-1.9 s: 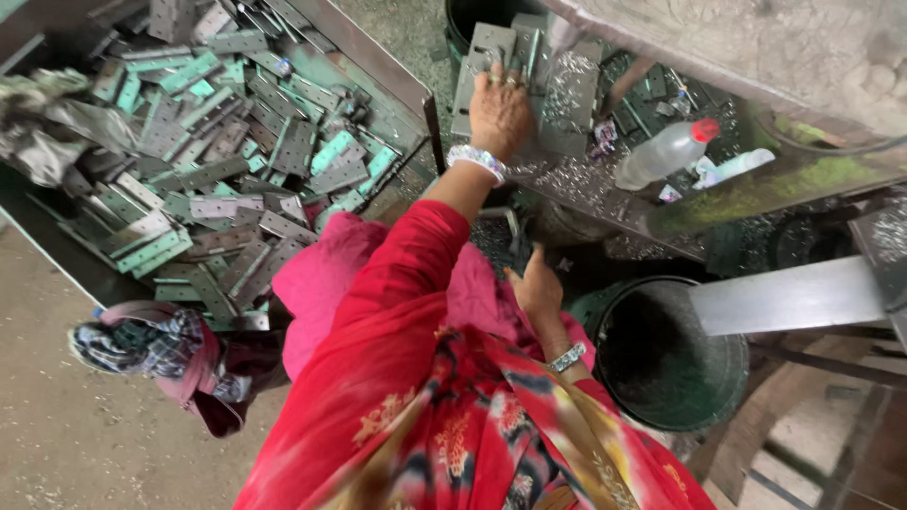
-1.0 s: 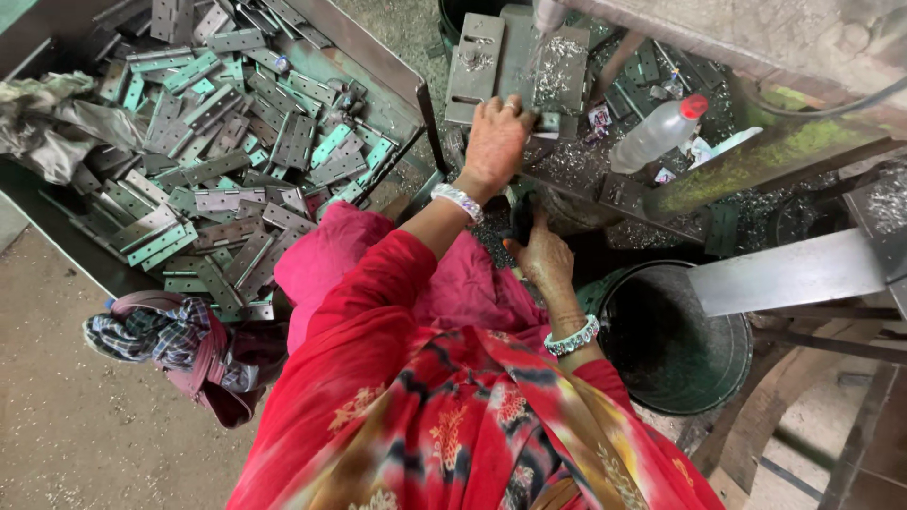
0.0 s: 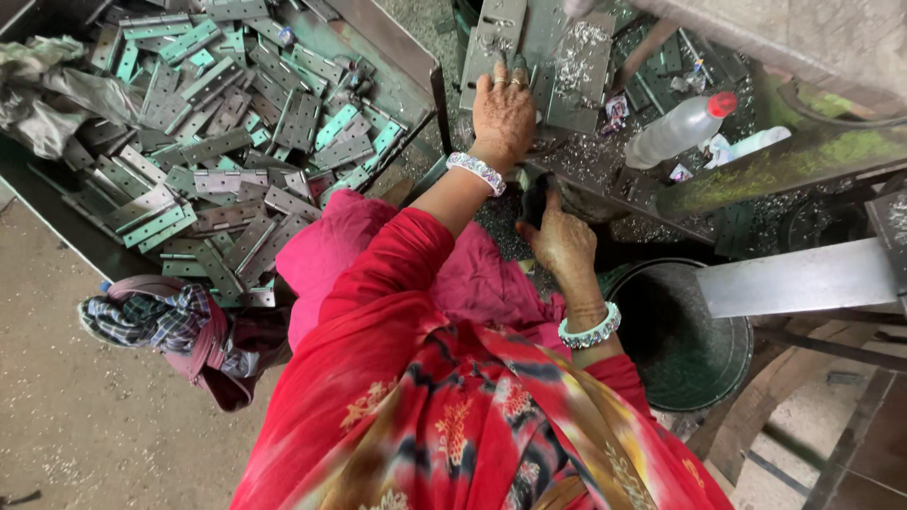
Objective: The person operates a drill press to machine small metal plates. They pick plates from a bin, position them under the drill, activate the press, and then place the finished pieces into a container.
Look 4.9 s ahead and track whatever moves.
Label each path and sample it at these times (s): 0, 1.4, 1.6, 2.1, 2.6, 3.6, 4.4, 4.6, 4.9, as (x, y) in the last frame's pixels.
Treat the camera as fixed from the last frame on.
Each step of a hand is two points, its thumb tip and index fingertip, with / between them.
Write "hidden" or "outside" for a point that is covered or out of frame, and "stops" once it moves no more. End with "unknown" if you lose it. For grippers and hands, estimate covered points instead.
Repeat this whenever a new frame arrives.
press lever with black-wrapped handle: (534, 198) (529, 221) (528, 220) (539, 216) (547, 200) hidden hidden hidden (552, 197)
steel hinge plate with holes: (529, 85) (530, 48) (523, 37) (540, 37) (547, 15) stops
steel hinge plate with holes: hidden hidden hidden hidden (346, 100) (505, 175) (519, 180) (522, 174) (548, 78)
left hand: (529, 122)/(520, 97) (527, 105)/(523, 71) (528, 97)/(519, 89) (543, 86)/(537, 63) (376, 137)/(364, 131) (508, 183)/(508, 159) (510, 178)/(496, 158) (504, 167)/(504, 150) (535, 92)/(530, 64)
right hand: (518, 227)/(556, 186) (514, 243)/(554, 217) (513, 246)/(548, 217) (524, 235)/(558, 207) (530, 225)/(564, 203) (496, 214)/(515, 167) (529, 203)/(526, 170) (537, 198)/(541, 166) (539, 225)/(578, 169)

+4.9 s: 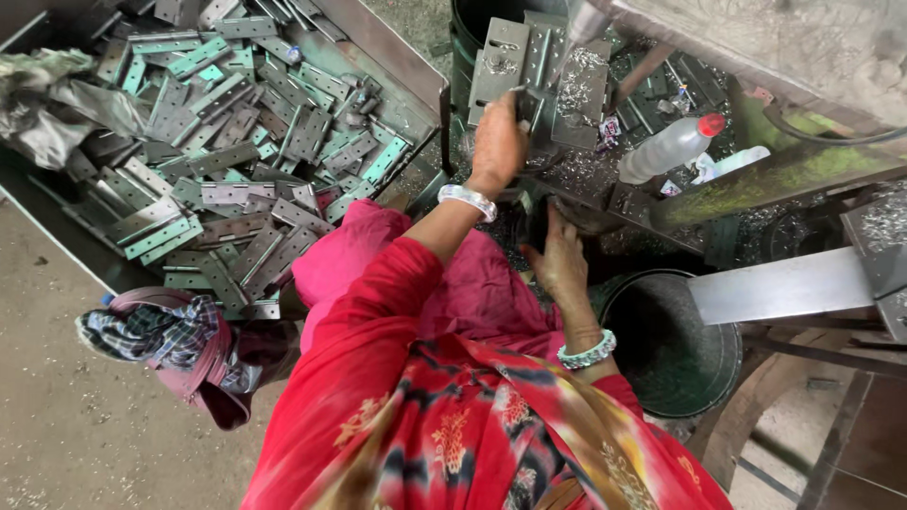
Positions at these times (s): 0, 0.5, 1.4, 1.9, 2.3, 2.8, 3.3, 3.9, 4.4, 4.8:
press lever with black-wrapped handle: (536, 220) (526, 226) (519, 241) (518, 242) (525, 246) (524, 257) (521, 241) (523, 229) stops
steel hinge plate with holes: (529, 113) (515, 131) (516, 105) (515, 100) (527, 113) (533, 120) (520, 111) (519, 92) stops
left hand: (518, 125)/(512, 101) (517, 151)/(510, 124) (514, 151)/(510, 128) (519, 148)/(510, 132) (521, 148)/(512, 126) (522, 148)/(516, 125) (520, 141)/(515, 107) (516, 140)/(508, 110) stops
right hand: (524, 246)/(559, 194) (516, 258)/(547, 207) (508, 269)/(539, 236) (510, 269)/(543, 235) (507, 268)/(538, 238) (507, 273)/(539, 242) (509, 263)/(541, 232) stops

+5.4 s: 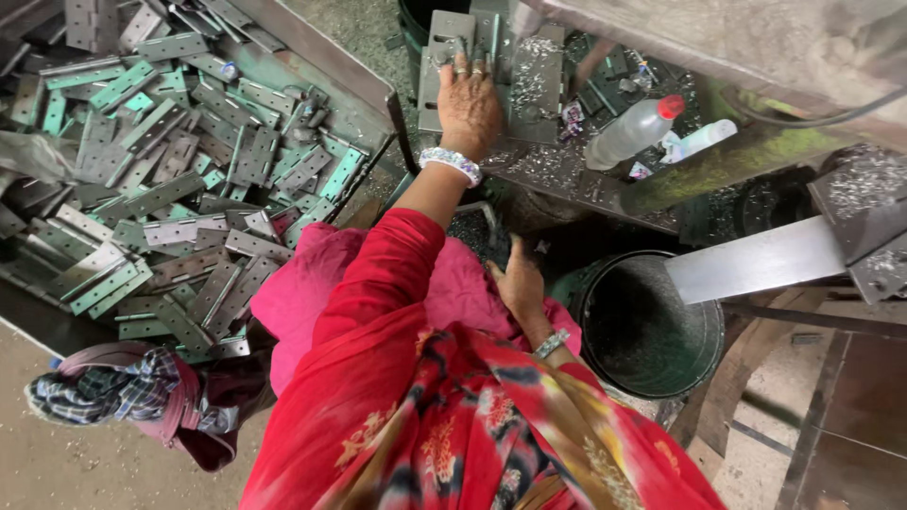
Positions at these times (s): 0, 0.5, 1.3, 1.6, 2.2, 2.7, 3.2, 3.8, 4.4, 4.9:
press lever with black-wrapped handle: (499, 249) (512, 209) (502, 212) (502, 209) (498, 210) (500, 203) (509, 188) (506, 202) (503, 197) (496, 223)
steel hinge plate with holes: (490, 42) (532, 140) (513, 146) (521, 136) (531, 122) (543, 124) (572, 99) (525, 123) (527, 109) (502, 114)
left hand: (490, 102)/(487, 69) (471, 161)/(474, 139) (472, 160)/(467, 133) (489, 153)/(474, 114) (476, 140)/(459, 112) (469, 147)/(457, 106) (474, 134)/(478, 89) (486, 127)/(470, 97) (497, 125)/(472, 101) (493, 132)/(477, 102)
right hand: (488, 264)/(516, 232) (494, 242)/(520, 220) (484, 250)/(516, 205) (484, 246)/(513, 206) (479, 249)/(511, 208) (483, 253)/(504, 207) (499, 236)/(512, 197) (500, 236)/(515, 208) (499, 233)/(514, 201) (491, 259)/(516, 215)

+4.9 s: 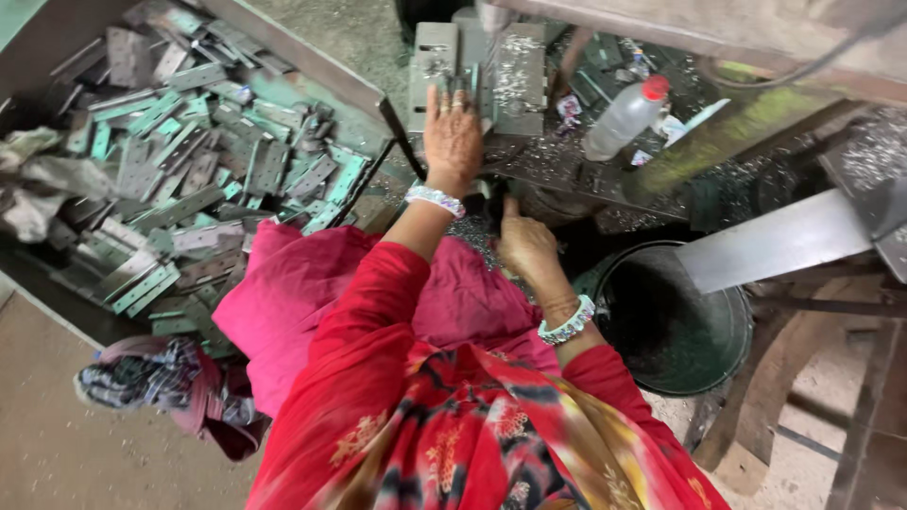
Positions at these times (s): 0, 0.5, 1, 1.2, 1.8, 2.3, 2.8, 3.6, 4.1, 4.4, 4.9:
press lever with black-wrapped handle: (495, 205) (504, 234) (502, 234) (502, 216) (505, 230) (546, 195) (536, 197) (513, 192) (525, 199) (522, 211) (520, 227)
steel hinge plate with holes: (476, 93) (478, 84) (476, 70) (477, 49) (477, 28) (507, 43) stops
steel hinge plate with holes: hidden hidden hidden hidden hidden hidden hidden (390, 145) (500, 129) (496, 87) (496, 90)
left hand: (485, 117)/(467, 91) (487, 116)/(466, 92) (480, 114)/(464, 79) (472, 97)/(465, 74) (480, 80)/(473, 57) (326, 148)/(317, 144) (337, 192)/(331, 201) (356, 151)/(364, 138) (504, 154)/(488, 143) (497, 123)/(488, 103) (489, 130)/(487, 100)
right hand: (492, 241)/(514, 196) (492, 251)/(516, 216) (491, 254)/(515, 220) (494, 250)/(516, 214) (492, 246)/(518, 211) (527, 199)/(550, 172) (525, 206)/(544, 186) (512, 200)/(528, 186) (516, 207)/(534, 184) (509, 236)/(536, 206) (507, 247)/(536, 221)

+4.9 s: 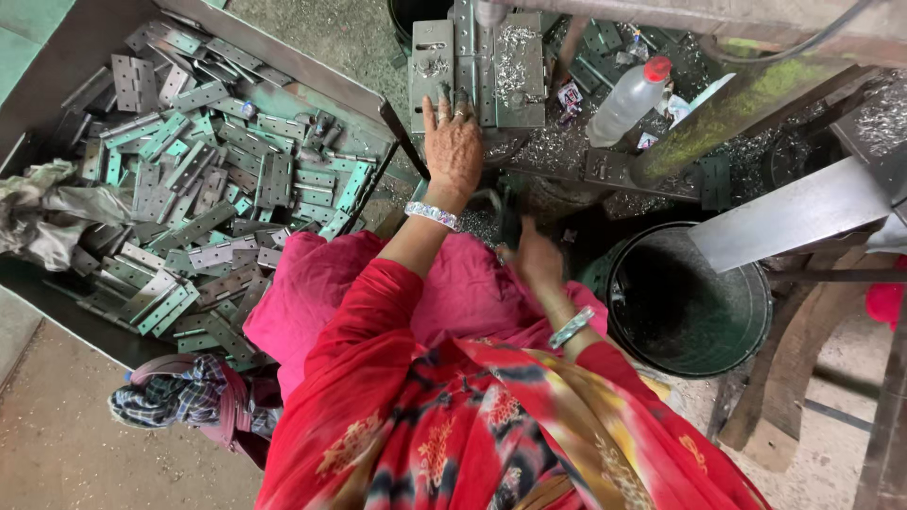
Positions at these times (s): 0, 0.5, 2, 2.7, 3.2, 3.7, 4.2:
press lever with black-wrapped handle: (510, 225) (507, 232) (506, 213) (508, 217) (505, 205) (499, 205) (505, 218)
steel hinge plate with holes: (476, 91) (475, 84) (472, 56) (476, 130) (465, 93) (471, 97) (470, 102)
left hand: (473, 130)/(469, 101) (475, 122)/(469, 90) (466, 110)/(464, 79) (468, 157)/(461, 130) (481, 104)/(468, 92) (484, 133)/(459, 105) (472, 136)/(458, 111)

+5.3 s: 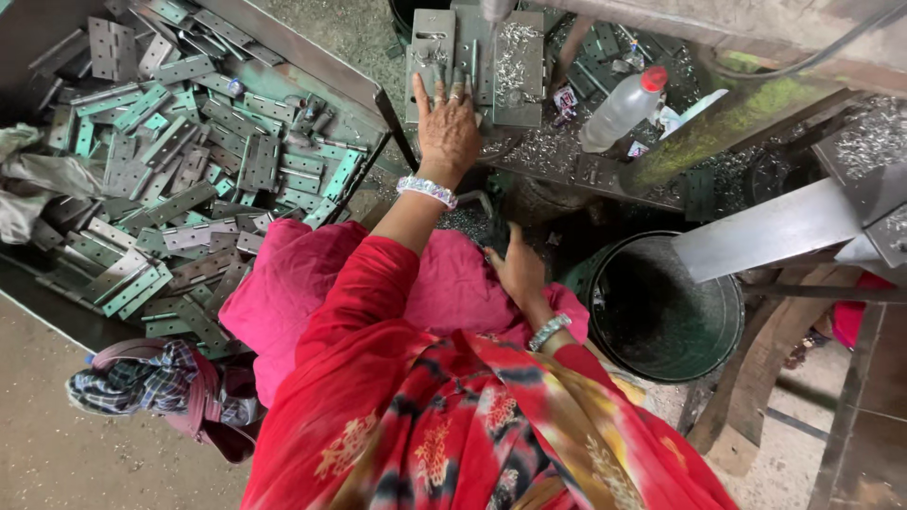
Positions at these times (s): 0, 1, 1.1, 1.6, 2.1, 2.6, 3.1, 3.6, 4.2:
press lever with black-wrapped handle: (500, 238) (501, 232) (501, 234) (515, 198) (520, 197) (516, 196) (513, 196) (512, 194) (521, 206)
steel hinge plate with holes: (475, 71) (475, 32) (488, 45) stops
left hand: (479, 117)/(467, 79) (477, 81)/(469, 53) (452, 92)/(451, 66) (292, 198)/(273, 192) (291, 196)/(229, 174) (274, 209)/(218, 197) (296, 230)/(247, 194) (250, 240)/(250, 213) (246, 188)/(235, 180)
right hand: (485, 247)/(514, 219) (485, 249)/(511, 219) (488, 251)/(516, 217) (501, 220)/(529, 203) (503, 222)/(531, 200) (502, 220)/(529, 199) (501, 217)/(528, 197) (501, 215)/(528, 191) (508, 225)/(536, 199)

